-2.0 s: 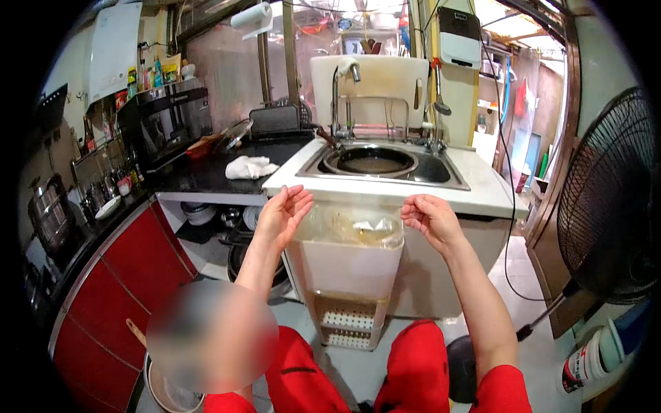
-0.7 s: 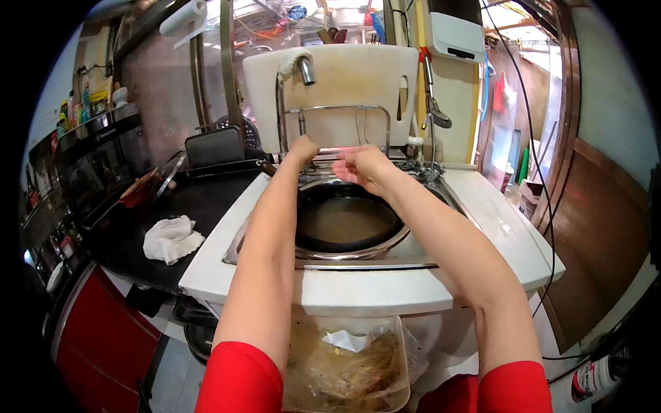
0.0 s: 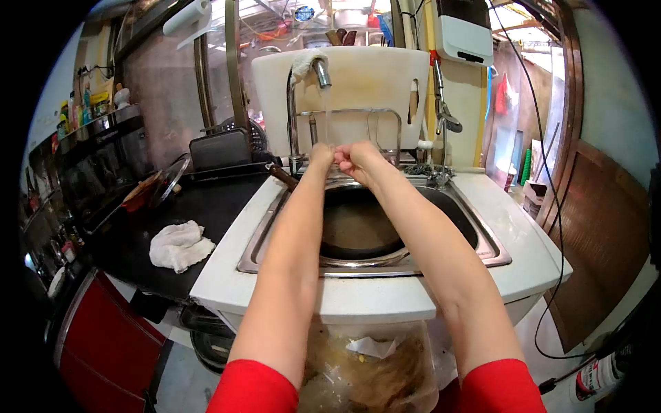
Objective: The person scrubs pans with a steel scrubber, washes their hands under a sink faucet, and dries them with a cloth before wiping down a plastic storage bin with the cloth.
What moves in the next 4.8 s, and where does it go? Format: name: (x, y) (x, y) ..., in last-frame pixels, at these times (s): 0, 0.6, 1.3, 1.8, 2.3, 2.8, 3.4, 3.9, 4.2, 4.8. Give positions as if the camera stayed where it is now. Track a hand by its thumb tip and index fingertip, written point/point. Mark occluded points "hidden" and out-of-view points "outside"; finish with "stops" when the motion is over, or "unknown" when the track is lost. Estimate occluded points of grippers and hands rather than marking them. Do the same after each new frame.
left hand: (336, 142)/(335, 150) (340, 133)/(351, 142) (350, 146)/(357, 148) (336, 147)/(342, 153) (351, 153)/(353, 155) (383, 179)/(370, 173) (338, 169)/(335, 167) (324, 162)/(327, 157) (319, 170)/(326, 157) (197, 246)/(182, 232)
right hand: (340, 147)/(334, 148) (338, 150)/(340, 152) (355, 136)/(346, 138) (328, 149)/(324, 155) (341, 155)/(338, 156) (343, 188)/(345, 182) (339, 194)/(335, 190) (365, 195)/(362, 190) (363, 199)/(360, 193) (329, 188)/(323, 184)

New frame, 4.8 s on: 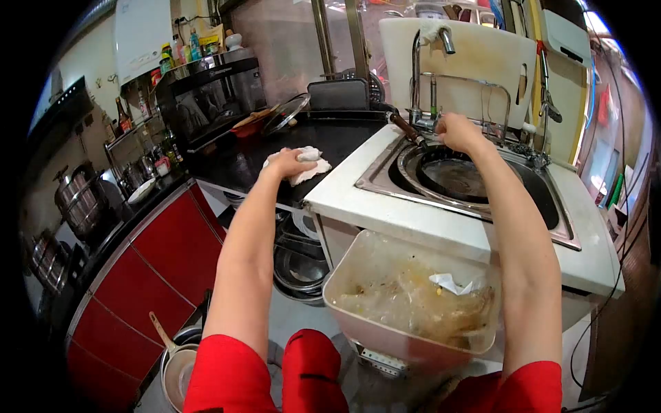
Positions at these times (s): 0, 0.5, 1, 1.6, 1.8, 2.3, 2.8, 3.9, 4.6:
white cloth: (304, 165) (239, 184) (300, 410) outside outside outside outside outside outside
left hand: (314, 166)/(300, 154) (220, 177)/(242, 162) (286, 370)/(291, 353) outside outside outside outside outside outside
right hand: (445, 138)/(441, 134) (281, 197)/(282, 188) (282, 381)/(272, 373) outside/(325, 401) outside/(331, 407) outside outside outside unknown

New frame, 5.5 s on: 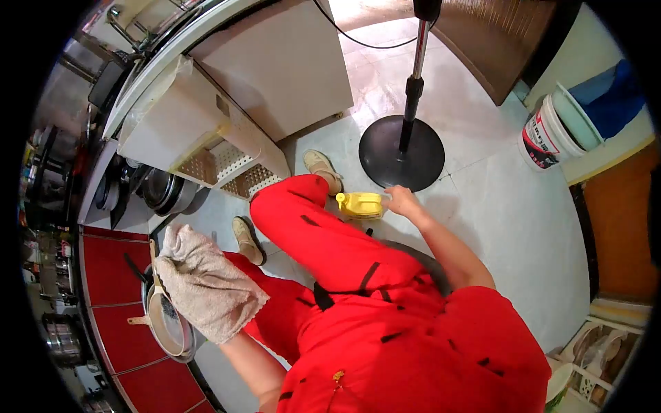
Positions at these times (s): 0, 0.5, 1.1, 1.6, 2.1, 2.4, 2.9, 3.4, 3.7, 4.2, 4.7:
white cloth: (207, 284) (204, 289) (192, 268) (172, 243) (144, 195) (142, 169) (169, 138) (190, 127) (175, 142) (197, 108) (187, 164)
white plastic storage bin with lower shelves: (191, 129) (191, 129) (191, 129) (191, 129) (191, 129) (182, 131) (178, 132) (172, 133) (173, 133) (165, 137) (165, 137)
yellow detergent bottle: (362, 205) (355, 204) (383, 200) (404, 199) hidden hidden hidden hidden hidden hidden hidden
left hand: (162, 256)/(172, 233) (161, 267)/(172, 242) (161, 248)/(169, 226) (146, 236)/(146, 214) (114, 190)/(128, 176) (136, 147)/(150, 147) (184, 124)/(164, 115) (205, 108)/(184, 96) (180, 129)/(163, 122) (208, 126)/(198, 117) (174, 146)/(164, 140)
right hand: (382, 201)/(383, 191) (372, 203)/(368, 197) (396, 199)/(400, 195) (401, 170)/(405, 163) (169, 94)/(159, 88) (164, 97)/(163, 95) (163, 95)/(167, 94) (166, 89)/(168, 89) (163, 96)/(164, 95) (172, 96)/(161, 87) (164, 136)/(154, 116)

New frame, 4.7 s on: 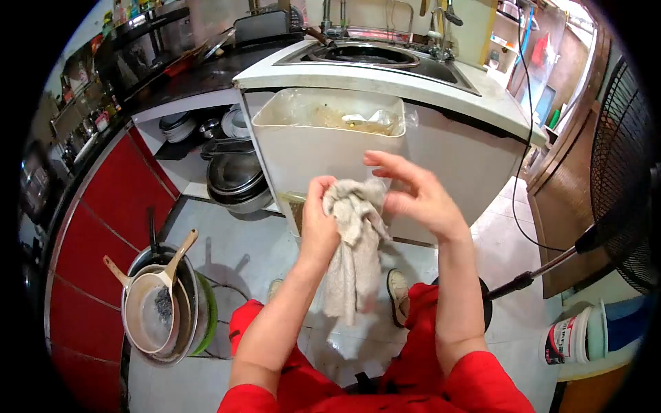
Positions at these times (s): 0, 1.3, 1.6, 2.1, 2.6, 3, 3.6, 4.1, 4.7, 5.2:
white cloth: (353, 237) (369, 168) (328, 189) (319, 194) (319, 201) (325, 200) (356, 200) (298, 216) (311, 217) (322, 216)
white plastic storage bin with lower shelves: (325, 167) (325, 167) (328, 168) (343, 172) (336, 172) stops
left hand: (351, 203)/(344, 184) (272, 169)/(262, 151) (270, 171)/(264, 152) (254, 166)/(271, 156) (181, 184)/(215, 133) (193, 185)/(230, 127) (301, 206)/(311, 174) (340, 236)/(343, 206) (338, 238)/(346, 220) (339, 244)/(345, 227)
right hand: (381, 203)/(372, 158) (374, 189)/(364, 161) (337, 207)/(322, 188) (334, 208)/(317, 193) (338, 216)/(317, 196) (344, 216)/(325, 196) (358, 191)/(366, 160) (295, 242)/(289, 226) (317, 242)/(303, 225) (336, 226)/(328, 208)

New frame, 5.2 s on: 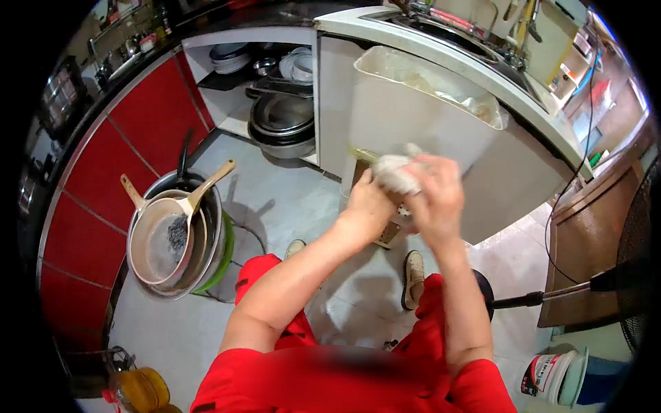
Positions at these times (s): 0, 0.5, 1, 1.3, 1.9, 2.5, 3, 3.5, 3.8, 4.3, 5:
white cloth: (398, 173) (419, 184) (320, 111) (387, 105) (382, 103) (395, 135) (424, 181) (359, 155) (412, 191) (388, 156) (404, 130)
left hand: (390, 208)/(401, 194) (402, 157)/(397, 127) (328, 95)/(294, 83) (403, 115)/(376, 86) (387, 118)/(385, 87) (385, 146)/(392, 121) (417, 189)/(423, 166) (352, 142)/(335, 128) (405, 202)/(420, 183) (390, 156)/(372, 131) (401, 134)/(390, 100)
right hand: (409, 188)/(407, 167) (459, 154)/(430, 140) (505, 131)/(511, 117) (484, 121)/(479, 120) (476, 124)/(471, 124) (482, 118)/(474, 123) (471, 123)/(474, 124) stops

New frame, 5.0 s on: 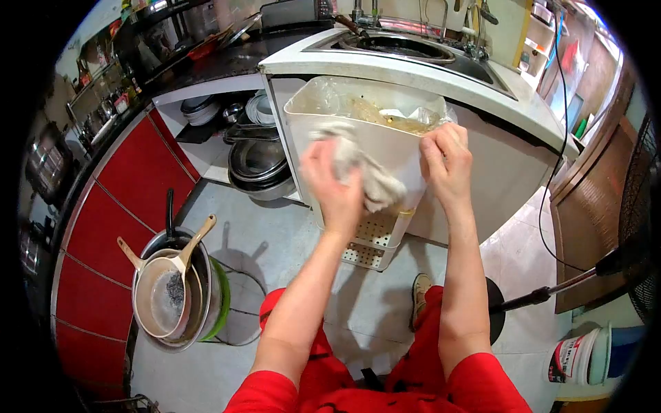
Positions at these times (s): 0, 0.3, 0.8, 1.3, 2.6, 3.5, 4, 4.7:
white cloth: (353, 165) (399, 196) (338, 152) (344, 148) (379, 198) (351, 284) (342, 246) (369, 240)
white plastic storage bin with lower shelves: (364, 167) (364, 168) (367, 169) (363, 170) (407, 187) (377, 218) (378, 233) (370, 226)
left hand: (352, 170)/(332, 139) (406, 211)/(428, 197) (340, 155)/(310, 126) (338, 163)/(328, 124) (379, 218)/(396, 196) (365, 258)/(371, 210) (338, 216)/(337, 197) (369, 232)/(353, 216)
right hand: (421, 141)/(427, 144) (433, 138)/(433, 144) (428, 139)/(429, 146) (428, 139)/(431, 145) (444, 152)/(447, 146) (384, 199)/(374, 166) (422, 157)/(412, 144) (411, 158)/(397, 145)

